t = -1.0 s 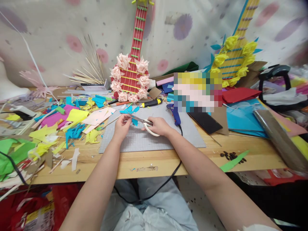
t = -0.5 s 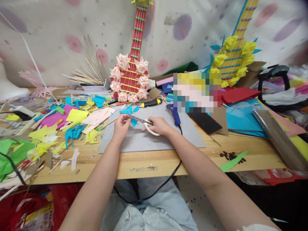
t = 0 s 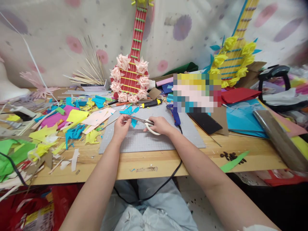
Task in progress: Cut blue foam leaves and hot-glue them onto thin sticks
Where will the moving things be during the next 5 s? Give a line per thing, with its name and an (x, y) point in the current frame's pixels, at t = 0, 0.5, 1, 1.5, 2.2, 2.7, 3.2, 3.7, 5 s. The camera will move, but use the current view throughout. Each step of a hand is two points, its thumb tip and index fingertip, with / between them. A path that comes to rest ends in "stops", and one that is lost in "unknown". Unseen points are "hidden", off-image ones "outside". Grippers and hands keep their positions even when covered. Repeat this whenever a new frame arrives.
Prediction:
white-handled scissors: (146, 123) (147, 115) (135, 115) (137, 113) (140, 116) (148, 122) (142, 121) stops
small blue foam leaf: (133, 122) (134, 120) (127, 117) (129, 115) (129, 117) (129, 118) (130, 118) stops
left hand: (132, 119)/(130, 118) (132, 119)/(130, 116) (128, 117)/(126, 116) (127, 115)/(126, 115) (127, 116)/(125, 116) stops
right hand: (144, 131)/(149, 126) (141, 118)/(145, 119) (126, 115)/(129, 119) (130, 116)/(135, 114) (134, 119)/(139, 117) (144, 128)/(150, 129) (137, 125)/(145, 128) (135, 126)/(145, 128) (138, 126)/(148, 127)

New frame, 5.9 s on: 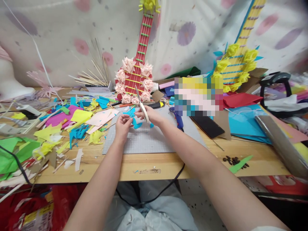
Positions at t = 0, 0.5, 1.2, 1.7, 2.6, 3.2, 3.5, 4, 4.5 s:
white-handled scissors: (142, 108) (138, 109) (133, 111) (144, 109) (153, 110) (140, 119) (147, 112) (148, 122) (148, 122)
small blue foam leaf: (134, 121) (132, 122) (119, 118) (141, 126) hidden hidden hidden hidden hidden
blue foam piece: hidden (128, 127) (128, 127) (128, 127) (131, 127) (136, 125) (138, 118) (134, 118) (138, 120)
left hand: (133, 118)/(129, 116) (129, 117)/(125, 116) (117, 116)/(112, 116) (138, 122)/(137, 119) (129, 128)/(126, 126) (137, 127)/(135, 118) (135, 118)/(130, 116) (130, 116)/(128, 117) (135, 118)/(132, 118)
right hand: (134, 115)/(139, 113) (131, 114)/(135, 110) (125, 116)/(130, 113) (138, 115)/(143, 111) (152, 113)/(154, 111) (137, 124)/(139, 119) (137, 115)/(142, 114) (142, 128)/(148, 125) (144, 126)/(149, 130)

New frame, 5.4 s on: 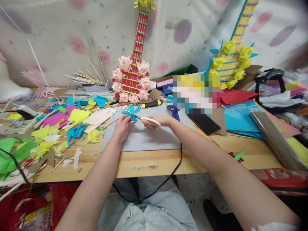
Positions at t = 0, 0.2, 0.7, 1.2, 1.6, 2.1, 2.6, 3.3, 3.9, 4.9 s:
white-handled scissors: (145, 119) (145, 119) (147, 119) (148, 120) (147, 113) (142, 109) (144, 117) (143, 118) (142, 118) (148, 119)
right hand: (140, 123)/(146, 125) (142, 124)/(148, 126) (144, 124)/(150, 125) (145, 126)/(151, 126) (142, 117)/(148, 121) (132, 115)/(137, 113) (138, 121)/(143, 121) (138, 123)/(143, 126) (138, 124)/(144, 126) (145, 124)/(151, 126)

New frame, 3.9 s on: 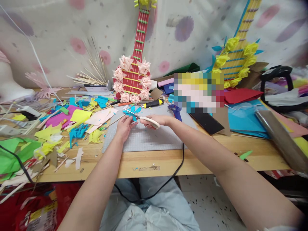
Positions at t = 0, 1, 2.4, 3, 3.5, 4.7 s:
white-handled scissors: (143, 118) (150, 119) (138, 110) (136, 110) (140, 106) (140, 107)
blue foam piece: (134, 118) (137, 118) (131, 124) (129, 127) (130, 126) (133, 123)
left hand: (133, 117)/(131, 118) (137, 116)/(135, 117) (132, 123)/(130, 124) (130, 125)/(127, 127) (131, 120)/(134, 124) (135, 121)/(133, 121)
right hand: (139, 124)/(146, 126) (146, 124)/(153, 126) (130, 120)/(135, 115) (127, 116)/(134, 113) (133, 115)/(136, 111) (133, 112)/(138, 109)

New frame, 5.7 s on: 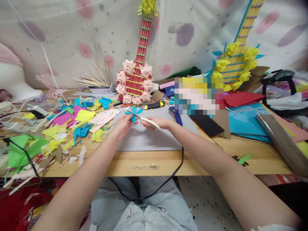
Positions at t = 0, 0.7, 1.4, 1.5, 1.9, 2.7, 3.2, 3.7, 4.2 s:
white-handled scissors: (144, 119) (145, 120) (145, 109) (143, 108) (139, 110) (138, 111) (141, 107) (152, 99) (161, 102)
blue foam piece: (133, 119) (133, 120) (136, 123) (136, 123) (134, 124) (132, 125) (125, 119) (139, 118) (141, 110)
left hand: (134, 115)/(134, 117) (133, 117)/(134, 118) (137, 119)/(136, 120) (137, 120)/(135, 121) (135, 121)/(133, 122) (134, 122)/(133, 123) (126, 117)/(124, 118) (142, 116)/(138, 113) (142, 117)/(143, 116)
right hand: (140, 124)/(144, 126) (141, 126)/(148, 125) (137, 117)/(141, 115) (135, 117)/(140, 113) (133, 120)/(137, 115) (132, 121)/(137, 115) (134, 114)/(139, 109) (145, 108)/(149, 105) (154, 108)/(157, 109)

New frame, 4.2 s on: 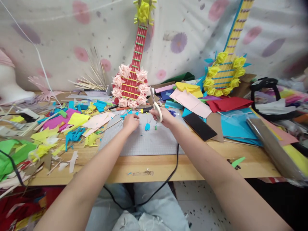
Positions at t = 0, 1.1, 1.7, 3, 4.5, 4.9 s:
white-handled scissors: (156, 107) (140, 117) (138, 115) (141, 123) (143, 124) (143, 125)
blue foam scrap: hidden (125, 126) (128, 128) (131, 121) (131, 123) (131, 124)
left hand: (138, 121)/(139, 120) (121, 127)/(121, 126) (127, 131)/(127, 129) (130, 118)/(129, 117) (130, 121)/(131, 120) (129, 122)/(130, 121)
right hand: (149, 112)/(152, 113) (134, 122)/(139, 119) (131, 122)/(136, 119) (135, 124)/(138, 132) (140, 128)/(144, 133) (142, 131)/(146, 132)

